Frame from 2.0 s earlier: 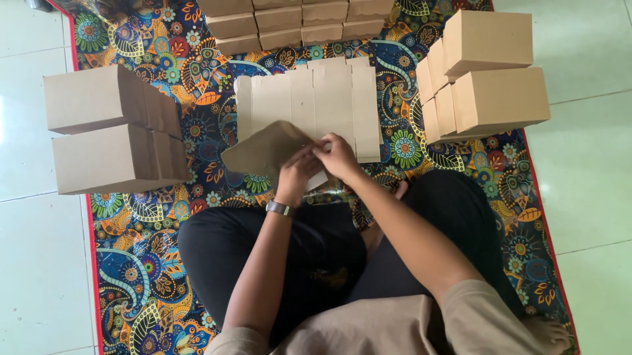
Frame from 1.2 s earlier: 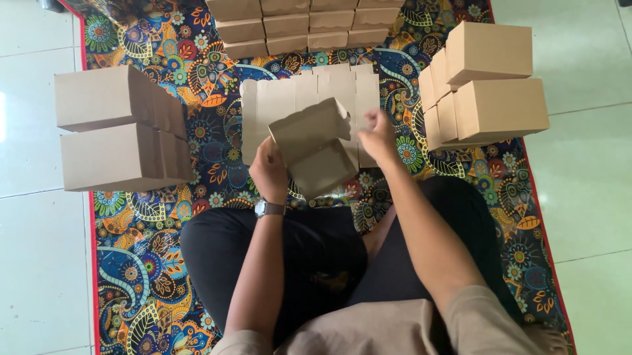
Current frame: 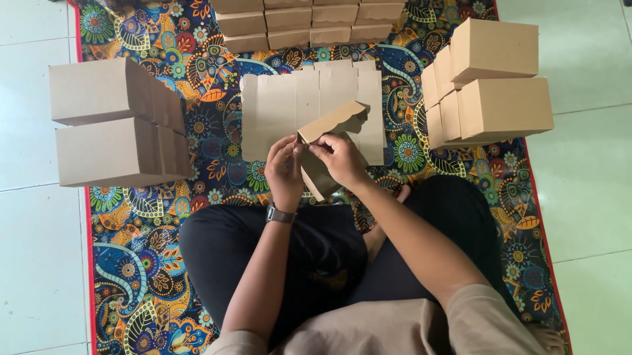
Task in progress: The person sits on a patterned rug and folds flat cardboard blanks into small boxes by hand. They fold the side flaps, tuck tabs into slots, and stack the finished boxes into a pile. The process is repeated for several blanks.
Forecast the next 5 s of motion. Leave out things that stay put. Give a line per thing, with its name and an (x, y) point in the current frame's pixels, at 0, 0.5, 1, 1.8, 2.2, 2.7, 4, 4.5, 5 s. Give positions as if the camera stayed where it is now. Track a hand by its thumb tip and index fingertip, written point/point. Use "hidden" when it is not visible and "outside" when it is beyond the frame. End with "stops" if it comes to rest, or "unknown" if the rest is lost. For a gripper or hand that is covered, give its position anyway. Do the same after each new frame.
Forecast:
small brown cardboard box: (332, 148) (332, 148) (331, 148) (333, 147) (334, 148) (296, 164) (277, 153) stops
left hand: (298, 146)/(300, 144) (298, 146)/(300, 146) (300, 148)/(301, 149) (311, 151)/(291, 136) (311, 152)/(299, 136) (259, 141)/(254, 125) (300, 148)/(304, 143) (302, 150)/(305, 142) (301, 147)/(300, 139)

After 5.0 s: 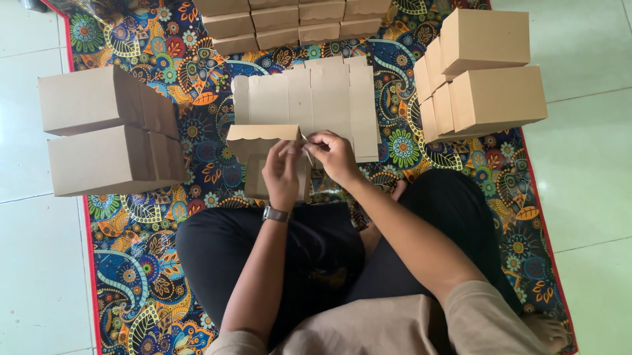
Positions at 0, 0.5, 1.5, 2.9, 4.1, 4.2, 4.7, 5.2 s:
small brown cardboard box: (271, 160) (273, 160) (283, 158) (300, 175) outside outside outside outside
left hand: (294, 150)/(293, 141) (298, 153)/(296, 152) (289, 150)/(284, 155) (286, 170)/(275, 168) (267, 131)/(261, 124) (268, 129)/(263, 124) (270, 129)/(268, 125) (301, 166)/(295, 140)
right hand: (304, 147)/(305, 147) (302, 152)/(303, 153) (314, 143)/(316, 129) (331, 197)/(310, 174) outside outside outside (333, 169)/(319, 143)

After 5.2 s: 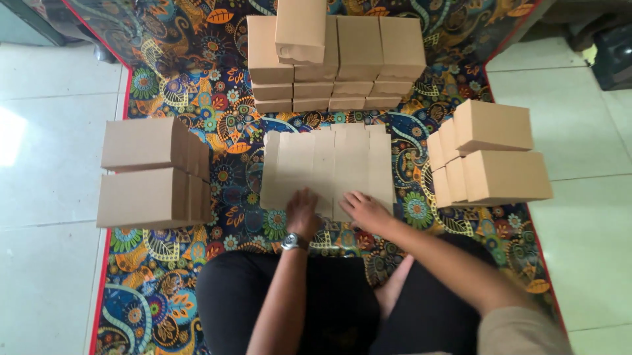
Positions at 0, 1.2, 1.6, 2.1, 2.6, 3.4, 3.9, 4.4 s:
scalloped cardboard box blank: (327, 174) (330, 174) (336, 178) (366, 176) (339, 181) (323, 179) (323, 175) (335, 190)
left hand: (321, 219)/(318, 195) (323, 209)/(329, 205) (313, 191)/(321, 188) (293, 173)/(281, 146) (318, 230)/(321, 228) (320, 222)/(319, 209) stops
right hand: (353, 225)/(343, 200) (353, 221)/(355, 212) (417, 197)/(402, 192) (348, 236)/(341, 229) (340, 236)/(340, 235) (354, 216)/(357, 202) (349, 217)/(346, 199) (355, 237)/(344, 226)

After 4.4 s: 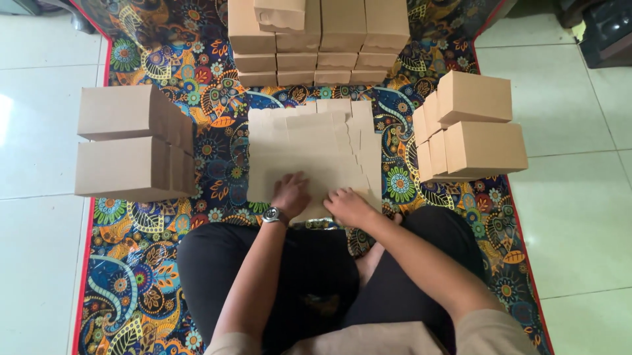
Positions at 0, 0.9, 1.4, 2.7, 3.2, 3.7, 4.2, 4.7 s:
scalloped cardboard box blank: (319, 166) (310, 152) (309, 174) (319, 166) (325, 178) (326, 182) (328, 194) (328, 193)
left hand: (307, 197)/(308, 184) (272, 153)/(272, 151) (330, 196)/(327, 173) (363, 251)/(352, 247) (332, 226)/(326, 201) (333, 225)/(326, 197) (333, 221)/(328, 208) (334, 223)/(329, 205)
right hand: (338, 212)/(328, 201) (331, 182)/(332, 181) (320, 151)/(322, 150) (331, 191)/(333, 191) (333, 161)/(334, 139) (334, 139)/(333, 141) (334, 204)/(322, 184) (339, 204)/(325, 181)

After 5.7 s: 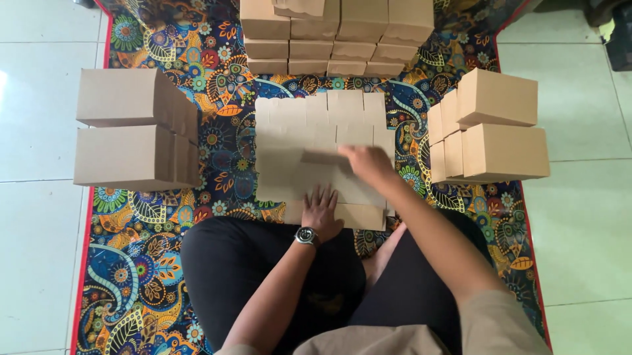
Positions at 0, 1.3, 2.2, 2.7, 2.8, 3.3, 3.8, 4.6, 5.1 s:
scalloped cardboard box blank: (336, 185) (334, 147) (332, 140) stops
left hand: (340, 223)/(334, 193) (331, 205)/(337, 192) (332, 210)/(333, 189) (301, 195)/(276, 186) (302, 196)/(282, 192) (322, 205)/(316, 200) (302, 177)/(281, 172) (322, 181)/(316, 169) (331, 175)/(319, 177)
right hand: (347, 153)/(341, 154) (356, 98)/(354, 88) (349, 214)/(352, 186) (354, 217)/(346, 190) (352, 218)/(344, 192) (350, 214)/(344, 193) (361, 174)/(372, 170) (337, 182)/(349, 159) (344, 177)/(340, 168)

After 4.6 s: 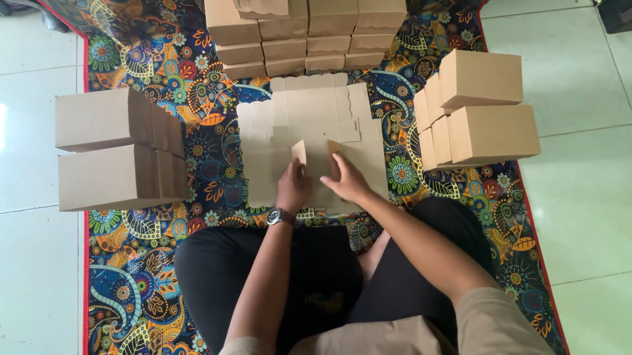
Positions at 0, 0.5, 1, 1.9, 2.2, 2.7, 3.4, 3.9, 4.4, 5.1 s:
scalloped cardboard box blank: (314, 142) (314, 139) (315, 143) (320, 159) (320, 159) (319, 158) (326, 164) (331, 171) stops
left hand: (309, 178)/(302, 166) (318, 171)/(308, 174) (295, 171)/(301, 163) (286, 161)/(275, 150) (308, 155)/(302, 149) (319, 155)/(310, 162) (295, 149)/(287, 146) (298, 149)/(288, 149) (297, 149)/(286, 135) (321, 140)/(312, 143)
right hand: (322, 177)/(334, 153) (331, 171)/(327, 162) (341, 174)/(331, 159) (355, 154)/(360, 145) (339, 161)/(342, 145) (350, 169)/(336, 152) (353, 138)/(362, 132) (348, 138)/(364, 129) (349, 141)/(361, 131) (352, 138)/(358, 123)

